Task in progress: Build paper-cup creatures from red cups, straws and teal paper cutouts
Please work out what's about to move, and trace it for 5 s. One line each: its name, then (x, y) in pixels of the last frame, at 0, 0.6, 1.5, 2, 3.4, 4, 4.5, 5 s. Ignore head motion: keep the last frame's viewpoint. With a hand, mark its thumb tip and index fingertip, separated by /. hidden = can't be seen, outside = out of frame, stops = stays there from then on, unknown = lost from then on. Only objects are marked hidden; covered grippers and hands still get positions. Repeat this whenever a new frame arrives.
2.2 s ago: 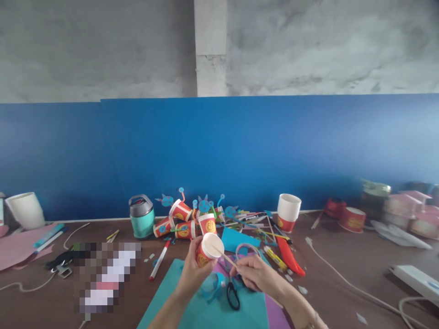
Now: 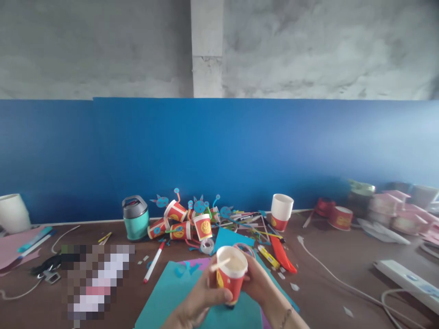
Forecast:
red paper cup: (231, 273) (206, 258) (211, 256) (221, 267) (223, 267) (219, 264) (217, 261) (207, 252)
pale orange straw: hidden (264, 236) (246, 226) (231, 240) (232, 239) (227, 257) (222, 262) (201, 254)
left hand: (234, 300)/(238, 263) (210, 259)/(214, 248) (217, 267)/(208, 241) (220, 274)/(217, 249) (221, 275)/(220, 251) unknown

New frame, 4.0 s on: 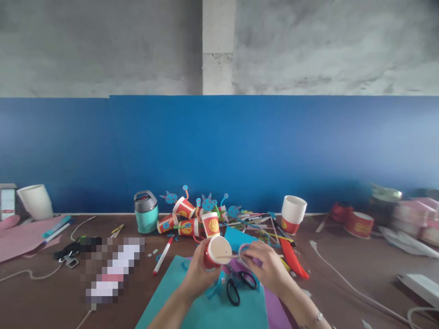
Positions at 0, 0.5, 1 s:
red paper cup: (227, 263) (224, 260) (215, 250)
pale orange straw: (235, 257) (231, 261) (208, 251)

